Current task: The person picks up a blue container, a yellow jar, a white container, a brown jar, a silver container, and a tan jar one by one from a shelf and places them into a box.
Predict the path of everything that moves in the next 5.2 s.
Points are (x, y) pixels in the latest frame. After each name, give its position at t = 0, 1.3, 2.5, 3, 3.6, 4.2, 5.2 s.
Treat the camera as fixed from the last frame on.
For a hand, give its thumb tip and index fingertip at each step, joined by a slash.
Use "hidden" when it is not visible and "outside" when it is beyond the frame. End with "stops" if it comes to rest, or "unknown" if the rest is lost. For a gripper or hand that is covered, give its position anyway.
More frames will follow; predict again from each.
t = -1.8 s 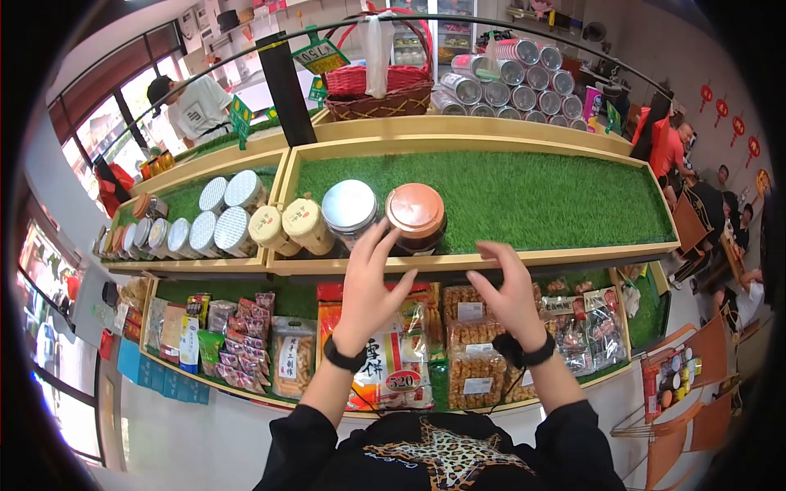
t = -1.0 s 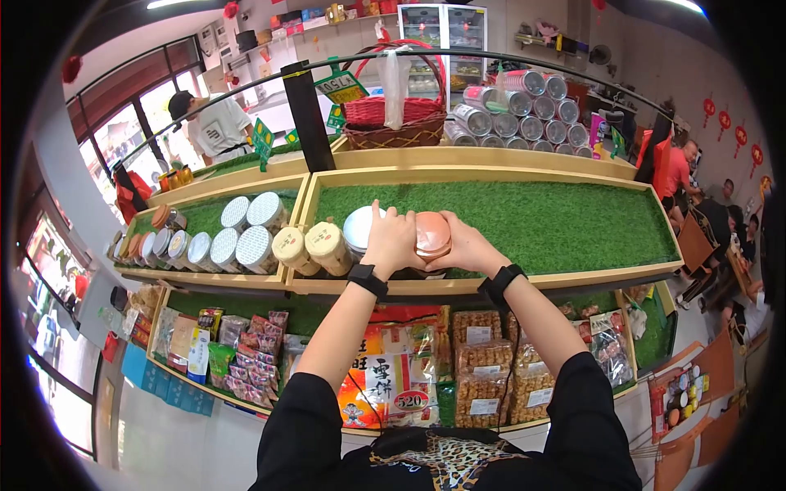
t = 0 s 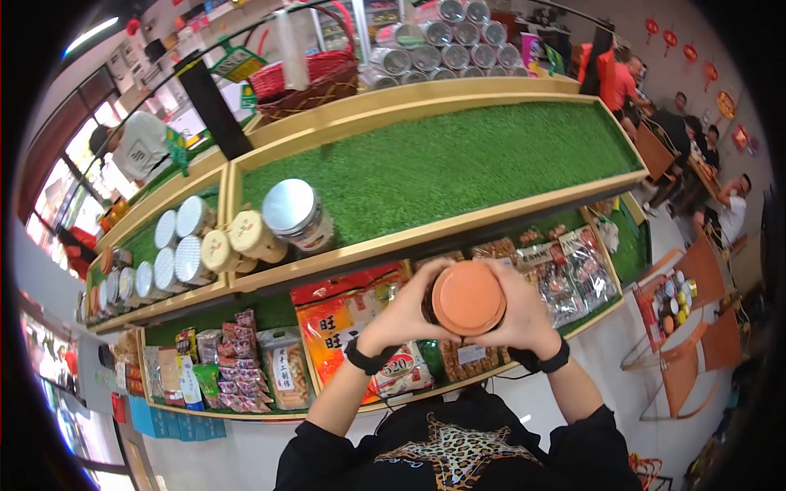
brown jar with orange lid: (465, 298) hidden (709, 320) (722, 308) (693, 310) (680, 317) (680, 319)

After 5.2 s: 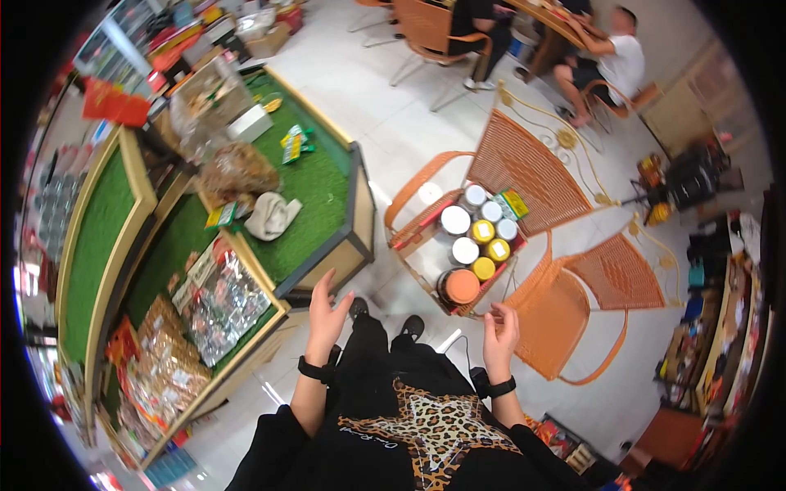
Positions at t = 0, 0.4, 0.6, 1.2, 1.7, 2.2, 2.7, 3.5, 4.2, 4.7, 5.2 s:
clear jar with silver lid: (73, 374) (73, 374) (73, 374) (73, 374) (73, 374) (73, 374) (73, 374) (73, 374) (74, 374) (76, 389) (122, 411)
left hand: (351, 295)/(332, 271) (247, 366)/(226, 351) (220, 405)/(204, 394) (216, 488)/(210, 486) outside (171, 476)/(171, 478) (145, 451)/(143, 450) (82, 403)/(78, 394) (83, 396)/(74, 384) (84, 408)/(69, 397) (125, 429)/(110, 400)
right hand: (487, 316)/(493, 307) (368, 325)/(367, 315) (308, 349)/(303, 341) (204, 425)/(200, 420) (161, 427)/(157, 423) (137, 413)/(134, 411) (129, 408)/(127, 405) (76, 400)/(67, 389) (76, 389)/(65, 369) (79, 407)/(66, 384) (119, 425)/(112, 403)

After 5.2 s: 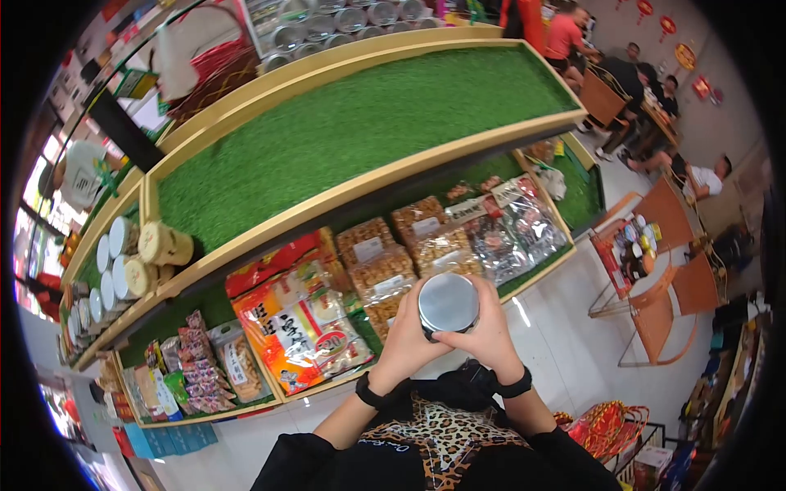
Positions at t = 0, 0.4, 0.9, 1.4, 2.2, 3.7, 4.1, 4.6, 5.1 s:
brown jar with orange lid: (643, 264) (643, 264) (643, 264) (643, 264) (643, 264) (643, 259) (632, 245) (628, 247) (625, 249)
clear jar with silver lid: (447, 306) (579, 317) (636, 343) (670, 294) (673, 247) (641, 225) (639, 215) (642, 224) (643, 230)
left hand: (458, 340)/(428, 277) (578, 345)/(572, 290) (630, 360)/(639, 321) (665, 306)/(674, 275) (670, 254)/(674, 233) (641, 232)/(641, 217) (639, 223)/(637, 207) (640, 230)/(641, 217) (641, 236)/(642, 224)
right hand: (436, 334)/(466, 277) (575, 338)/(599, 298) (633, 349)/(653, 337) (665, 294)/(682, 294) (670, 247)/(681, 246) (643, 260)/(653, 258) (633, 247)/(641, 242) (621, 252)/(621, 250) (622, 254)/(630, 249)

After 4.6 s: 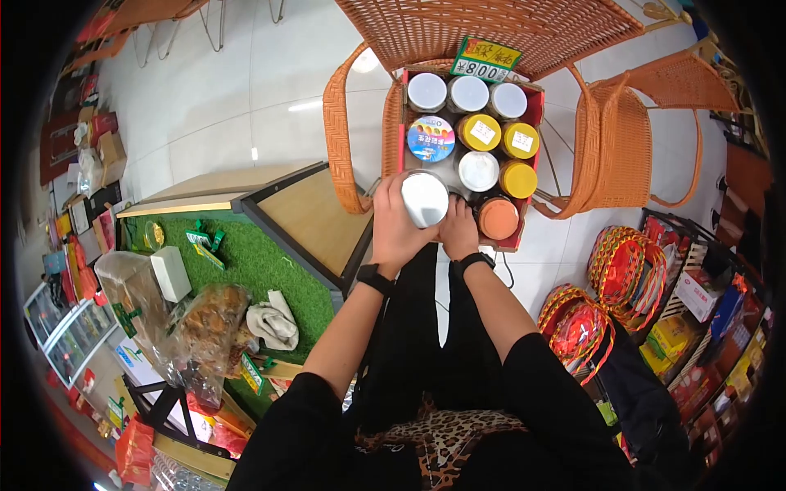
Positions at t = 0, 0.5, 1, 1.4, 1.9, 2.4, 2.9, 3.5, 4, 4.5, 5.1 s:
clear jar with silver lid: (424, 199) (443, 189) (433, 180) (427, 189) (420, 205) (382, 213) (393, 174) (439, 137) stops
snack container with blue lid: (430, 139) (430, 139) (430, 139) (430, 139) (430, 139) (424, 140) (473, 186) (536, 216) (513, 232) (511, 237) (511, 368)
left hand: (433, 219)/(405, 175) (450, 212)/(427, 166) (440, 202)/(421, 154) (435, 210)/(412, 164) (427, 232)/(397, 191) (400, 241)/(352, 204) (411, 201)/(359, 158) (449, 158)/(421, 116) (429, 186)/(390, 144) (408, 319)/(346, 304) (391, 468)/(358, 472)
right hand: (444, 226)/(444, 204) (445, 252)/(456, 210) (448, 245)/(458, 210) (448, 229)/(459, 199) (443, 162)/(448, 136) (430, 159)/(432, 114) (474, 214)/(509, 162) (525, 239)/(572, 199) (505, 262)/(526, 222) (503, 256)/(524, 215) (461, 389)/(466, 361)

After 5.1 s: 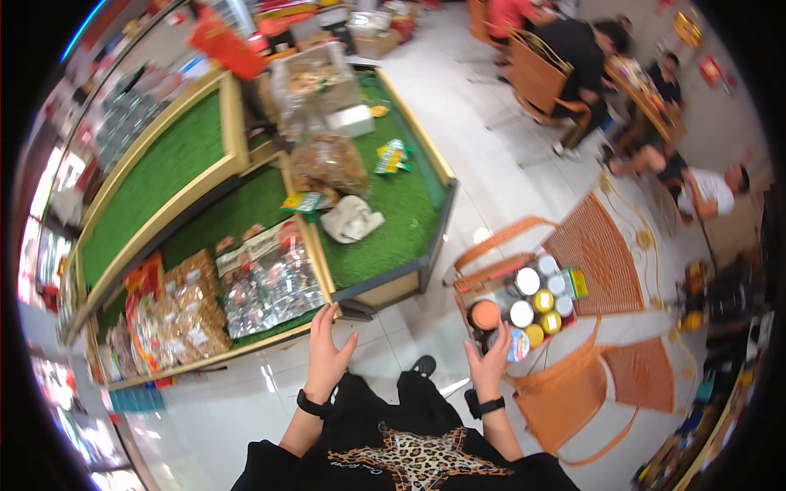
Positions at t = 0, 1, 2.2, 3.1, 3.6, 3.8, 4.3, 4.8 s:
jar with tan paper-covered lid: hidden (75, 303) (75, 303) (75, 303) (74, 305) (73, 310) (77, 331) (105, 343)
left hand: (354, 336)/(335, 304) (173, 461)/(164, 457) (124, 389)/(120, 386) (81, 322)/(74, 317) (76, 307)/(71, 301) (76, 310)/(70, 306) (82, 336)/(77, 325) (109, 351)/(106, 337)
right hand: (466, 344)/(502, 322) (180, 410)/(172, 394) (126, 354)/(125, 345) (78, 324)/(76, 313) (76, 323)/(74, 303) (75, 329)/(71, 308) (76, 340)/(73, 320) (101, 352)/(103, 333)

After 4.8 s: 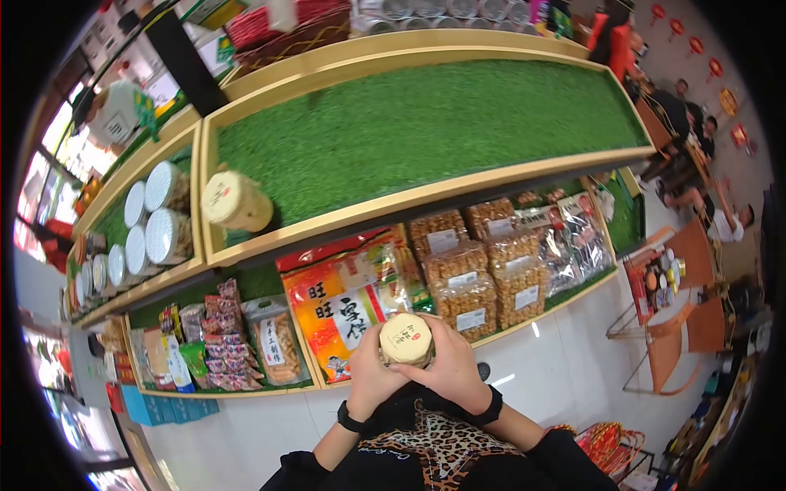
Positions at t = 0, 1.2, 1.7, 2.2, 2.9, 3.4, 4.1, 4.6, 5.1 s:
jar with tan paper-covered lid: (405, 340) (654, 376) (690, 332) (692, 306) (712, 301) (712, 274) (674, 262) (659, 269) (659, 271)
left hand: (417, 358)/(391, 327) (643, 386)/(653, 362) (681, 339)/(691, 321) (684, 313)/(690, 296) (706, 308)/(710, 293) (708, 280)/(710, 269) (671, 266)/(671, 257) (663, 271)/(659, 269) (676, 253)/(672, 249)
right hand: (394, 368)/(420, 315) (649, 378)/(663, 371) (685, 329)/(696, 331) (689, 303)/(695, 305) (709, 301)/(714, 301) (710, 272)/(714, 275) (672, 263)/(676, 265) (656, 274)/(660, 270) (686, 272)/(690, 270)

